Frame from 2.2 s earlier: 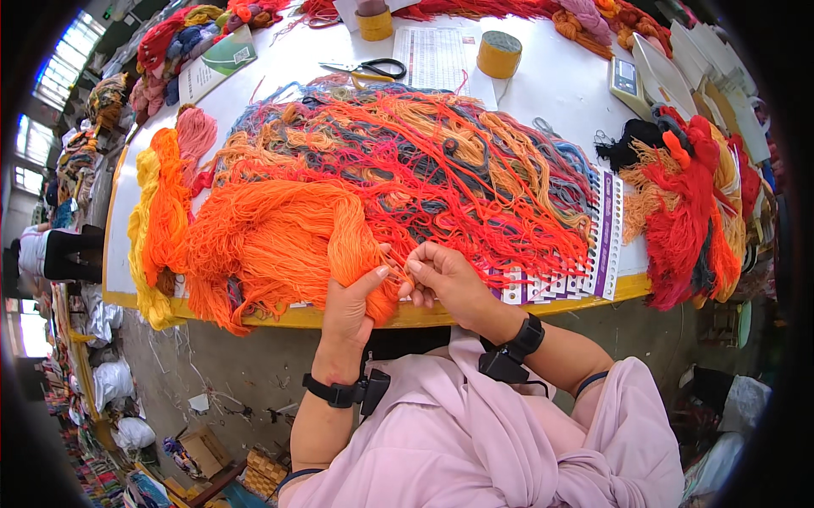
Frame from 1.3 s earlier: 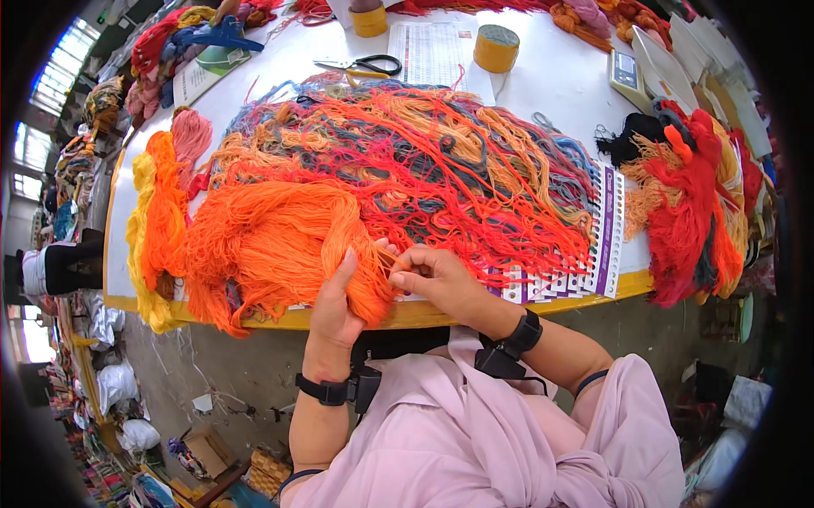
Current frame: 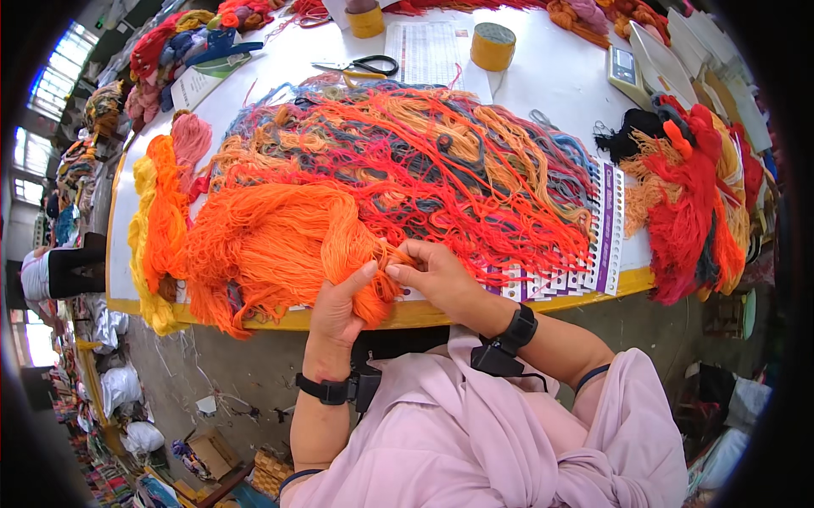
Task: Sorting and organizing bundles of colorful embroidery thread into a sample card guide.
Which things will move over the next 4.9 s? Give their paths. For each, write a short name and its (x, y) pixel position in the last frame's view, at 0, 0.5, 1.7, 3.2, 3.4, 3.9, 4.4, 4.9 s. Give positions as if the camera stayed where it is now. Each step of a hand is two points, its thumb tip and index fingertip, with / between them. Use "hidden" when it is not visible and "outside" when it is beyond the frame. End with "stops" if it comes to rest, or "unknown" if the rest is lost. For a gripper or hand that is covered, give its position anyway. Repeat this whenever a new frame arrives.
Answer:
large orange thread skein: (286, 246) (287, 247) (238, 247) (307, 252) (314, 251) (254, 247) (181, 193) (293, 231)
thin bunch of orange strands: hidden hidden (484, 227) (556, 240) (556, 241) (327, 267) (331, 268) hidden
left hand: (366, 261)/(372, 244) (389, 276)/(376, 246) (183, 222)/(181, 230) (397, 281)/(401, 281) (422, 299)/(424, 295) (195, 236)/(195, 228) (66, 87)/(74, 84) (376, 241)/(406, 232)
right hand: (389, 269)/(390, 270) (391, 263)/(390, 268) (669, 180)/(663, 159) (438, 300)/(446, 293) (438, 292)/(442, 296) (441, 294)/(452, 293) (450, 263)/(427, 230) (404, 268)/(404, 273)

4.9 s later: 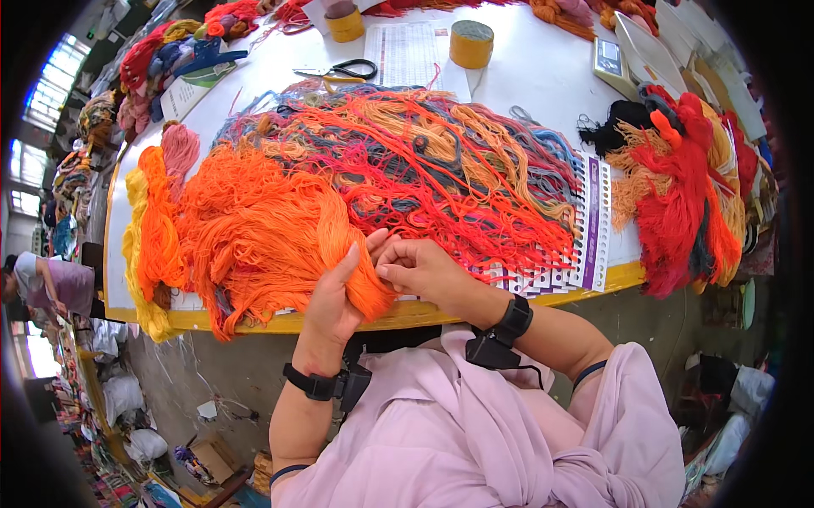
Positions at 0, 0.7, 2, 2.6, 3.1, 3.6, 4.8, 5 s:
large orange thread skein: (273, 237) (277, 238) (275, 240) (232, 238) (260, 235) (296, 243) stops
thin bunch of orange strands: hidden hidden hidden (452, 190) (580, 189) (532, 225) stops
left hand: (353, 244)/(384, 234) (376, 269)/(374, 245) (376, 258)/(373, 240) (130, 249)/(135, 235) (327, 238)/(328, 247) (419, 293)/(420, 285) (414, 288)/(413, 282) (414, 287)/(413, 279)
right hand: (382, 270)/(383, 275) (403, 256)/(400, 268) (386, 280)/(386, 280) (615, 165)/(608, 166) (525, 237)/(523, 234) (437, 289)/(443, 282) (439, 295)/(446, 287) (441, 296)/(446, 288)

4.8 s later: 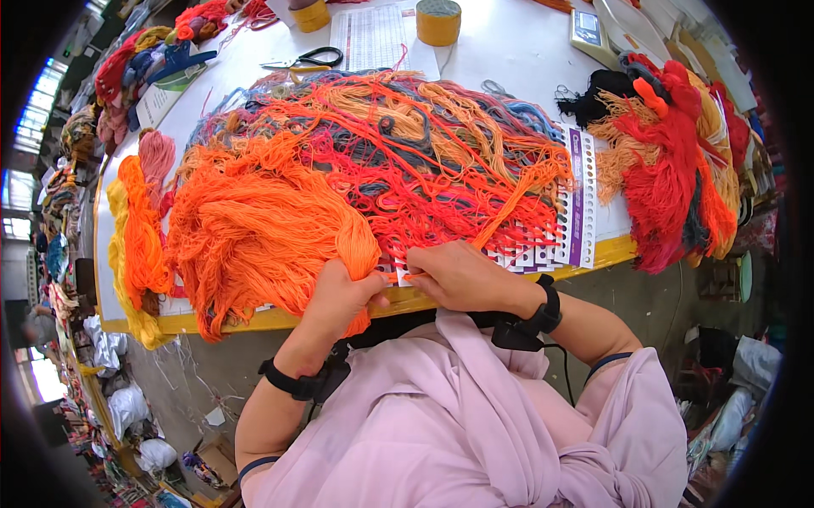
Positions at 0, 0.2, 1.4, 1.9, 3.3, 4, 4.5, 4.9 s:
large orange thread skein: (267, 237) (268, 235) (265, 232) (271, 231) (187, 234) (248, 240) (243, 252) (244, 250)
thin bunch of orange strands: (511, 203) (514, 203) (513, 201) (518, 205) (298, 270) hidden hidden hidden
left hand: (389, 275)/(388, 269) (390, 274)/(389, 266) (368, 272)/(379, 274) (389, 287)/(391, 275) (235, 227)/(220, 234) (326, 217)/(353, 211) (327, 236)/(354, 225) (327, 238)/(353, 225)
right hand: (417, 281)/(423, 272) (418, 281)/(424, 273) (420, 285)/(430, 282) (420, 270)/(420, 269) (391, 253)/(367, 224) (429, 265)/(428, 263) (360, 249)/(360, 255) (369, 239)/(366, 247)

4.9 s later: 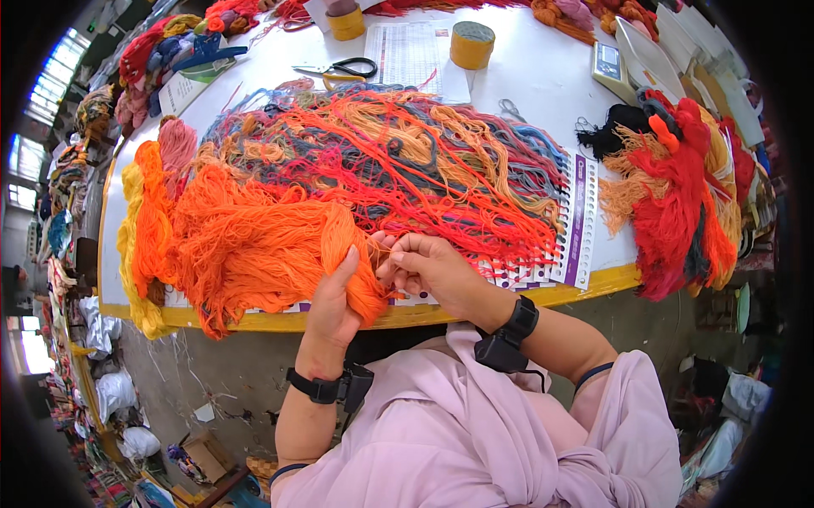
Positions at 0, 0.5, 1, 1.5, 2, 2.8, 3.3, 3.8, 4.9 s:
large orange thread skein: (267, 250) (266, 249) (265, 249) (263, 250) (264, 252) (266, 251) (222, 245) (209, 245) (291, 250)
thin bunch of orange strands: hidden hidden hidden hidden hidden hidden (440, 204) (490, 198) (555, 239)
left hand: (352, 246)/(378, 236) (348, 249)/(372, 235) (355, 252)/(368, 236) (374, 267)/(369, 237) (373, 271)/(371, 244) (361, 279)/(367, 257) (148, 251)/(151, 240) (111, 234)/(113, 226) (418, 295)/(416, 288)
right hand: (393, 251)/(389, 258) (387, 251)/(384, 254) (382, 268)/(383, 276) (392, 261)/(390, 272) (401, 255)/(390, 269) (403, 255)/(396, 264) (617, 171)/(619, 178) (727, 178)/(720, 175) (433, 290)/(438, 284)

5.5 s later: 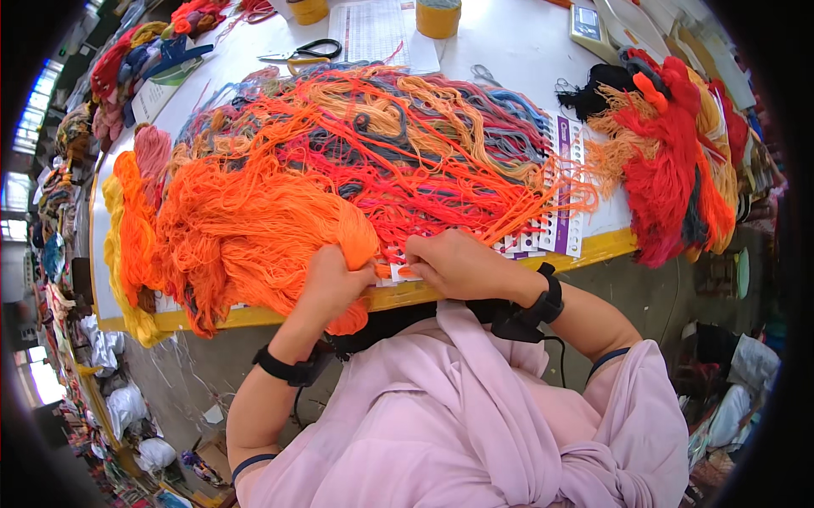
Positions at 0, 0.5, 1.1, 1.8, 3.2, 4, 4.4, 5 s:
large orange thread skein: (265, 237) (263, 233) (269, 237) (176, 234) (249, 222) (257, 224) stops
white and purple thread sample card: (565, 185) (565, 185) (565, 185) (565, 185) (565, 185) (554, 150) (557, 157) (568, 171)
thin bunch of orange strands: (541, 203) (536, 201) (537, 207) (313, 243) hidden hidden hidden hidden
left hand: (386, 269)/(377, 264) (375, 268)/(381, 263) (383, 275)/(381, 269) (113, 206)/(120, 200) (326, 201)/(344, 195) (324, 214)/(346, 211) (333, 221)/(350, 219) (321, 218)/(344, 212)
right hand: (413, 268)/(421, 261) (419, 280)/(429, 275) (424, 273)/(418, 269) (429, 269)/(426, 268) (519, 260)/(518, 253) (526, 208)/(519, 193) (535, 233)/(547, 195) (572, 248)/(567, 228)

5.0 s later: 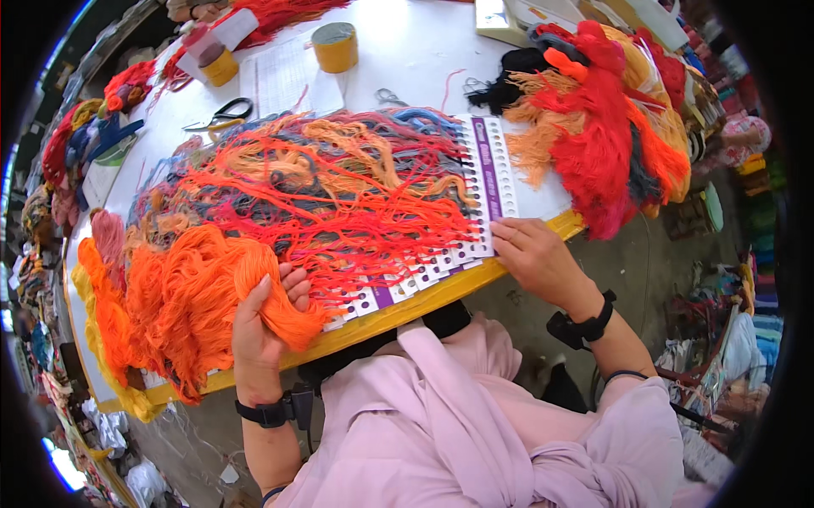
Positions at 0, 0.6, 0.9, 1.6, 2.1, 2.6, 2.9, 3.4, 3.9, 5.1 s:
large orange thread skein: (210, 292) (211, 300) (211, 298) (211, 298) (212, 297) (212, 297) (212, 298) (213, 297) (212, 298) (179, 306)
left hand: (263, 277)/(284, 266) (279, 287)/(297, 267) (304, 293)/(292, 268) (309, 296)/(295, 269) (311, 298)/(296, 270) (312, 300)/(299, 269) (286, 289)/(299, 268) (279, 286)/(297, 264) (277, 286)/(294, 267) (108, 327)/(110, 313)
right hand: (510, 250)/(500, 232) (310, 284)/(318, 293) (322, 284)/(326, 292) (325, 286)/(328, 294) (326, 282)/(328, 293) (323, 285)/(326, 290) (322, 289)/(324, 292) (322, 307)/(327, 309) (326, 302)/(328, 303) (480, 136)/(475, 143)

